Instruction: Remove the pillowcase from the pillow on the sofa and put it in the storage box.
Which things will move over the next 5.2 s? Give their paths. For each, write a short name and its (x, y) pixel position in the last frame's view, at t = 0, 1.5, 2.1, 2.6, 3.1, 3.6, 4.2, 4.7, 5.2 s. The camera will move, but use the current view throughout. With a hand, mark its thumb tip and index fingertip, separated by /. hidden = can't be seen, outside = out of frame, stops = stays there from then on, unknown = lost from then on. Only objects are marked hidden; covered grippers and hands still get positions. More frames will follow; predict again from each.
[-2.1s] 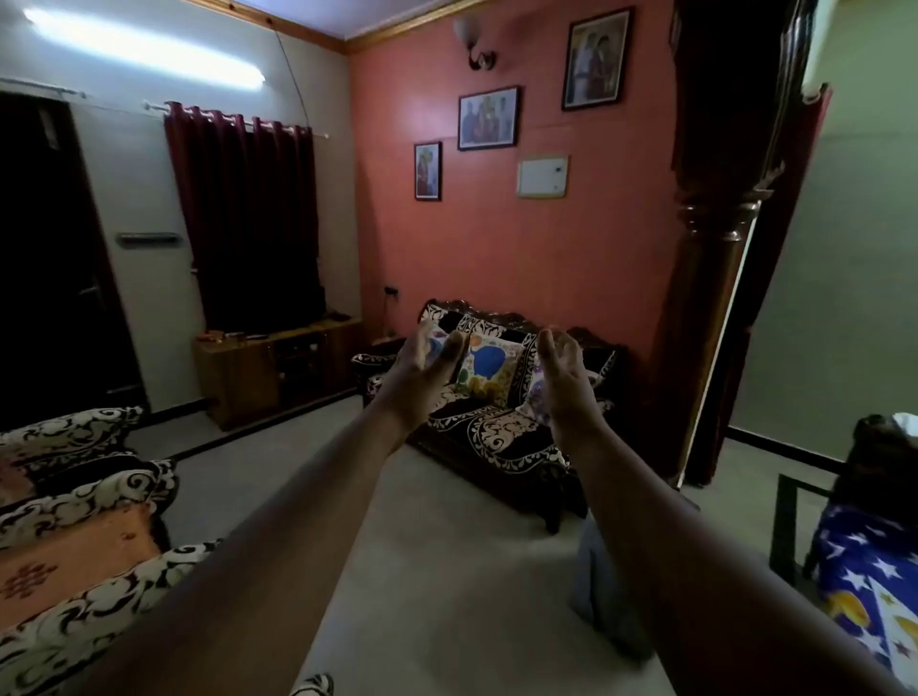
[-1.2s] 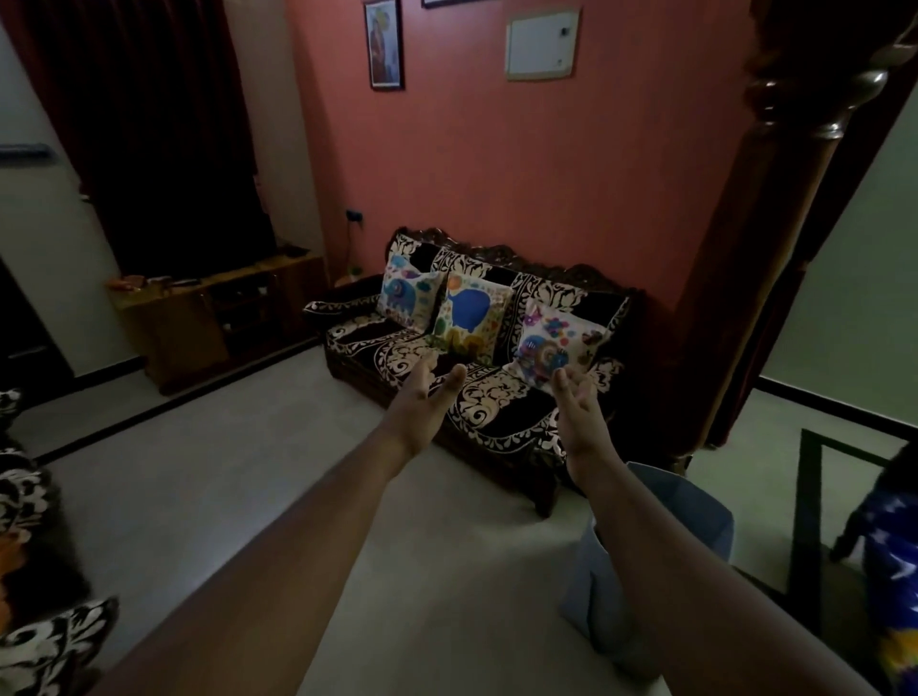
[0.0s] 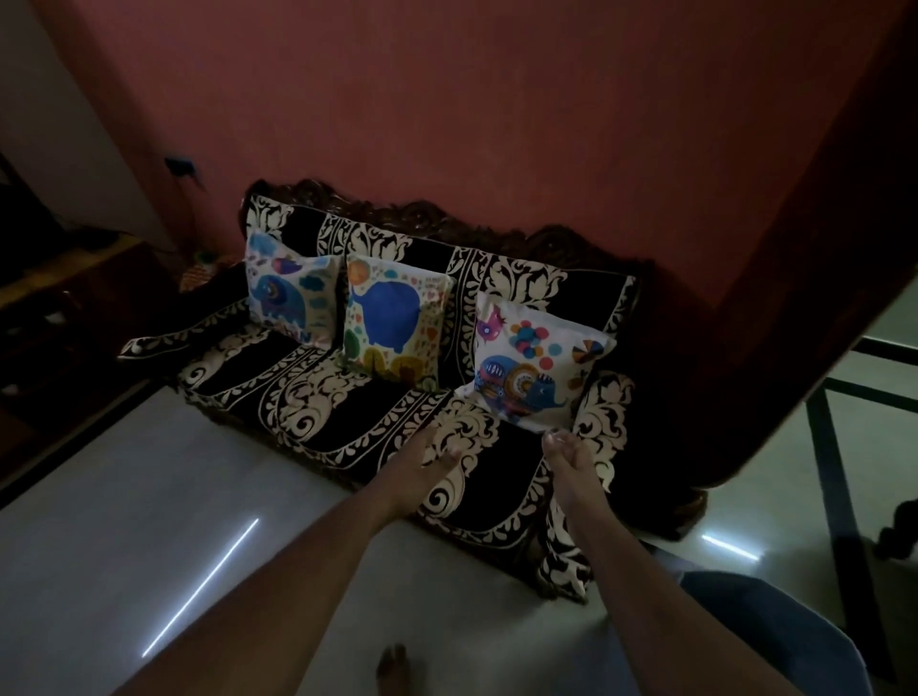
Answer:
white pillowcase with pink bird and colorful elephant print: (531, 367) (526, 341) (484, 351) (468, 341) (456, 338) (453, 364) (468, 376) (480, 383) (476, 383)
plain white pillow: hidden hidden hidden hidden hidden (447, 379) (456, 394) (467, 396) (477, 396)
left hand: (459, 445)/(435, 422) (519, 337)/(506, 340) (473, 353)/(466, 366) (447, 332)/(450, 332) (447, 357)/(423, 348) (407, 389)/(402, 388) (431, 371)/(427, 378) (493, 351)/(486, 333) (484, 334)/(480, 338)
right hand: (543, 435)/(554, 432) (556, 345)/(569, 330) (468, 352)/(470, 359) (462, 341)/(482, 354) (449, 349)/(450, 357) (456, 360)/(460, 363) (467, 381)/(477, 381) (478, 382)/(483, 393) (490, 367)/(501, 371)

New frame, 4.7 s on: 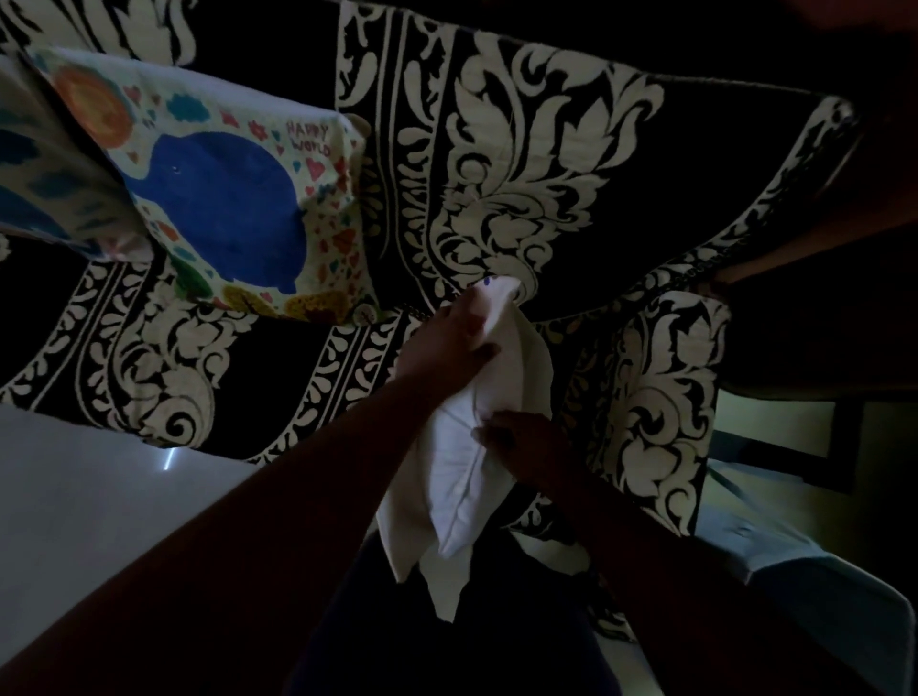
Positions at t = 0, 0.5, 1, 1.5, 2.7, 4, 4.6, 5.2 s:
white pillowcase with pink bird and colorful elephant print: (473, 395) (464, 382) (465, 390) (424, 399) (297, 364) (397, 419) (381, 523) (358, 459)
plain white pillow: (462, 474) (480, 456) (494, 443) (482, 450) hidden (461, 227) (470, 331) (368, 262)
left hand: (495, 346)/(471, 286) (467, 287)/(455, 284) (484, 332)/(475, 305) (420, 277)/(409, 276) (46, 227)/(82, 246) (270, 182)/(176, 71) (411, 347)/outside outside
right hand: (476, 428)/(485, 428) (490, 364)/(507, 356) (493, 329)/(527, 306) (486, 355)/(483, 336) (291, 175)/(297, 146) outside outside (538, 291)/(607, 172)

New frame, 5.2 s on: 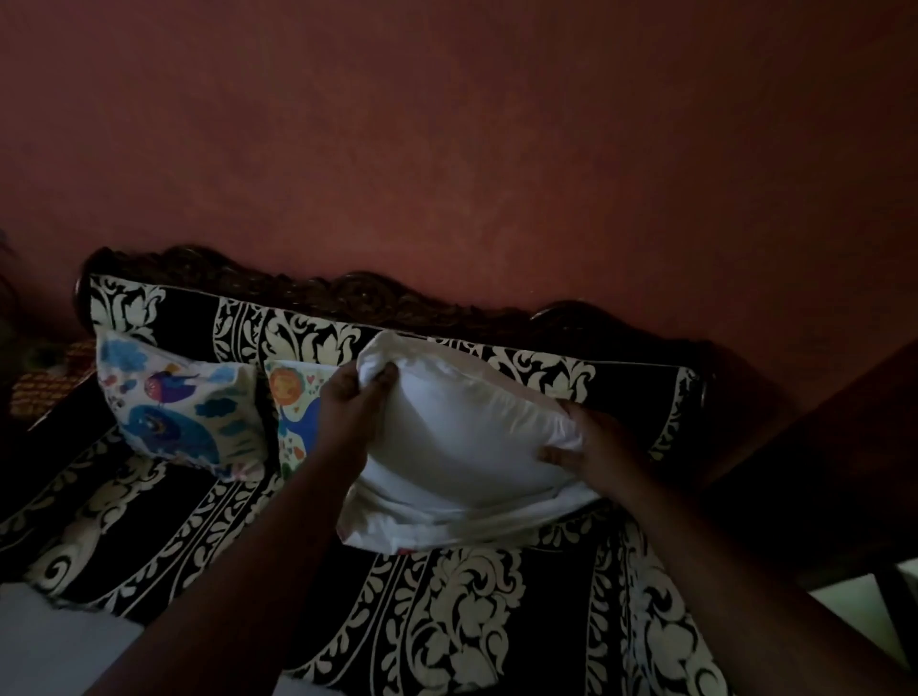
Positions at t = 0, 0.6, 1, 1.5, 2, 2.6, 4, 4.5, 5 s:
white pillowcase with pink bird and colorful elephant print: (459, 528) (608, 480) (511, 512) (542, 500) (539, 474) (529, 478) (621, 560) (611, 599) (621, 601)
plain white pillow: (466, 438) (451, 473) (436, 465) (439, 453) (412, 473) (415, 423) (471, 502) (516, 487) (518, 477)
left hand: (391, 369)/(393, 370) (509, 469)/(486, 392) (470, 398)/(466, 403) (442, 374)/(449, 392) (452, 374)/(452, 388) (350, 338)/(353, 349) (532, 419)/(519, 426) (582, 467)/(576, 445) (625, 550)/(619, 514)
right hand: (532, 449)/(555, 406) (486, 407)/(478, 401) (519, 424)/(537, 370) (557, 402)/(551, 423) (537, 396)/(532, 397) (631, 431)/(622, 438) (666, 522)/(681, 526) (649, 520)/(658, 516) (666, 512)/(670, 519)

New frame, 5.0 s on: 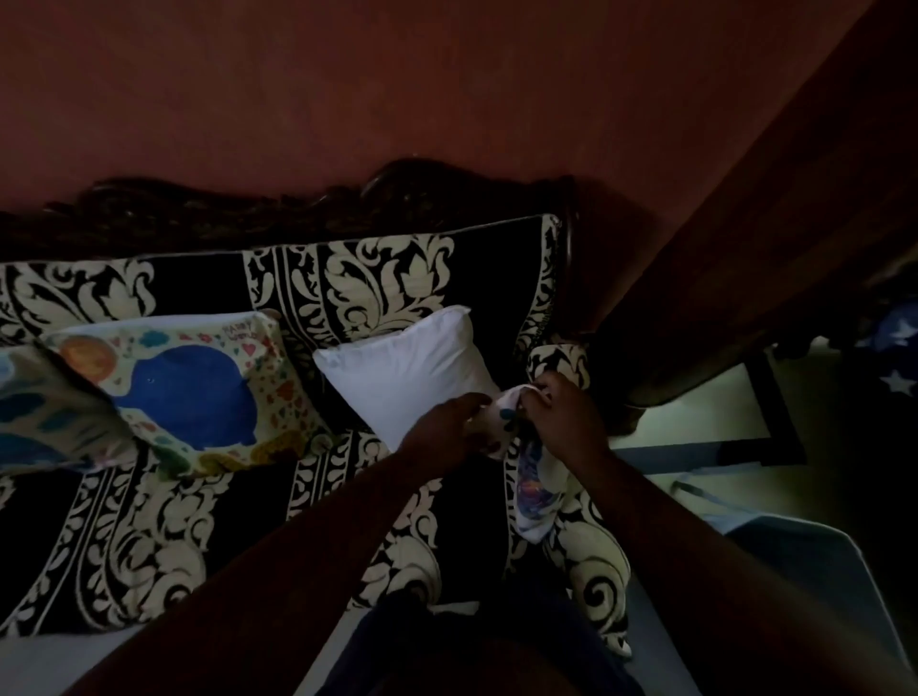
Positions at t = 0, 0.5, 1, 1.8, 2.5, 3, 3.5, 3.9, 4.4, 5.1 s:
white pillowcase with pink bird and colorful elephant print: (531, 452) (538, 466) (561, 529) (744, 632) (898, 623) (773, 607) (720, 637) (720, 637) hidden hidden
left hand: (493, 439)/(487, 402) (474, 499)/(497, 493) (456, 670)/(454, 561) outside outside outside outside outside outside outside
right hand: (526, 391)/(532, 395) (474, 514)/(504, 476) outside outside outside outside outside outside outside (103, 610)/(138, 559)

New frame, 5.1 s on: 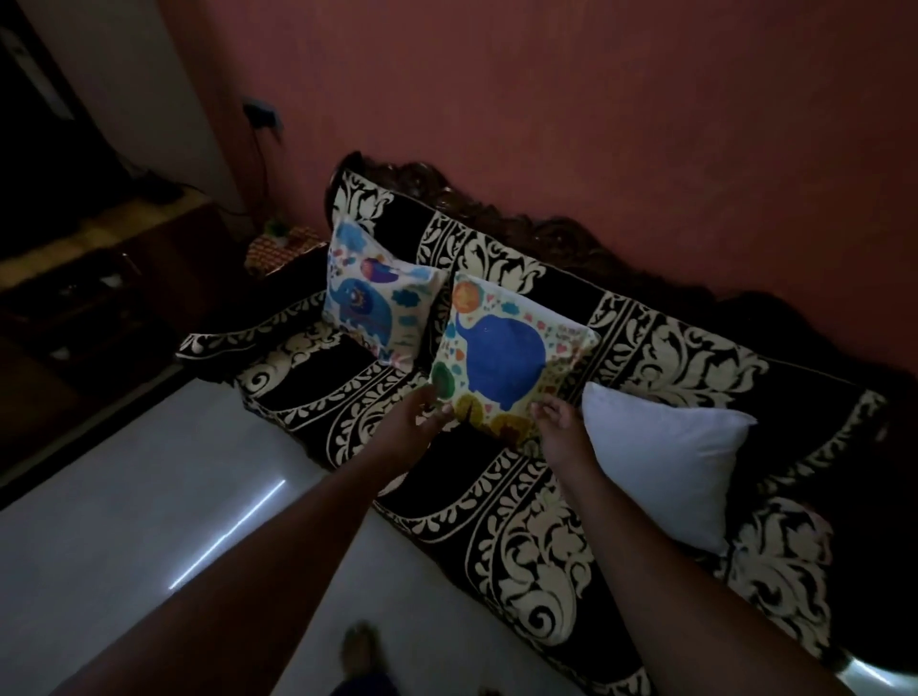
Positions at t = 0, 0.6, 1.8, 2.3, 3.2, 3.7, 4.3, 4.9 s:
blue elephant 'Happy World' pillowcase: (508, 362) (508, 362) (490, 358) (467, 365) (432, 413) (437, 333) (435, 294) (439, 313)
plain white pillow: hidden hidden hidden hidden (454, 397) (461, 308) (457, 268) (474, 263)
left hand: (450, 408)/(437, 390) (400, 324)/(387, 325) (446, 327)/(438, 326) (444, 329)/(432, 336) (426, 342)/(397, 334) (422, 239)/(422, 247) (435, 212)/(429, 211) (462, 233)/(467, 204)
right hand: (534, 406)/(542, 399) (457, 339)/(474, 339) (518, 337)/(522, 341) (447, 375)/(453, 380) (455, 365)/(454, 364) (473, 283)/(477, 284) (453, 229)/(458, 229) (475, 209)/(484, 211)

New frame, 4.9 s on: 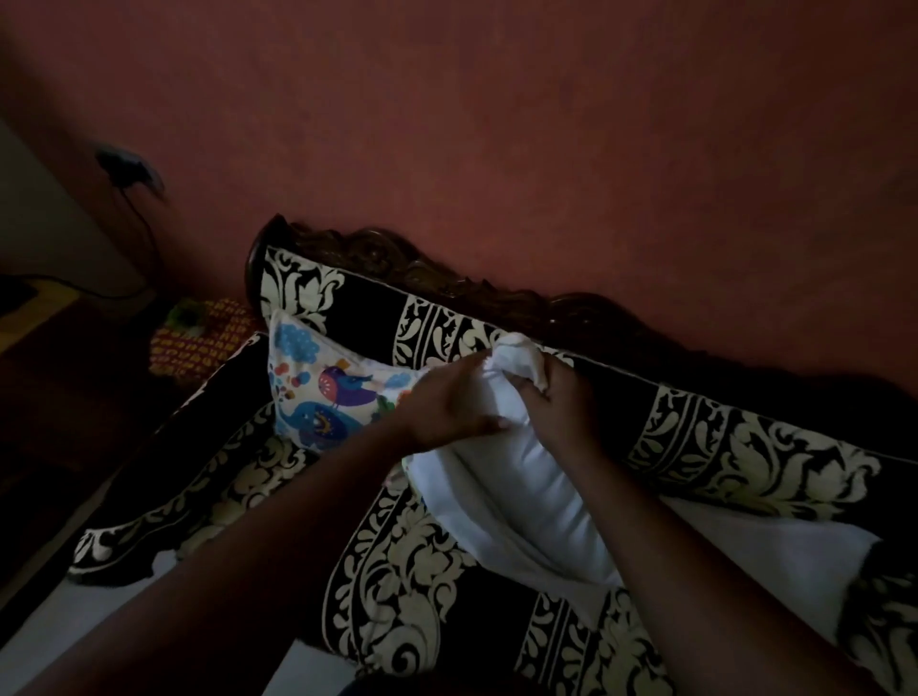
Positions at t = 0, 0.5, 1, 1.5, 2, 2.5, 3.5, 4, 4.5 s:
blue elephant 'Happy World' pillowcase: (473, 517) (450, 478) (496, 490) (464, 424) (454, 446) (454, 450) (449, 465) (451, 418) (441, 442)
plain white pillow: (531, 466) (502, 409) (509, 382) (514, 381) (497, 387) (510, 397) (546, 403) (562, 406) (550, 440)
left hand: (502, 419)/(491, 355) (460, 337)/(455, 334) (509, 382)/(459, 318) (476, 515)/(489, 444) (523, 543)/(533, 535) (449, 563)/(442, 557) (417, 380)/(423, 388) (417, 351)/(407, 345) (374, 352)/(384, 371)
right hand: (512, 373)/(521, 365) (532, 485)/(565, 430) (553, 418)/(553, 410) (554, 397)/(564, 402) (530, 407)/(534, 394) (534, 409)/(541, 401) (596, 421)/(589, 405) (568, 383)/(609, 345) (558, 391)/(581, 373)

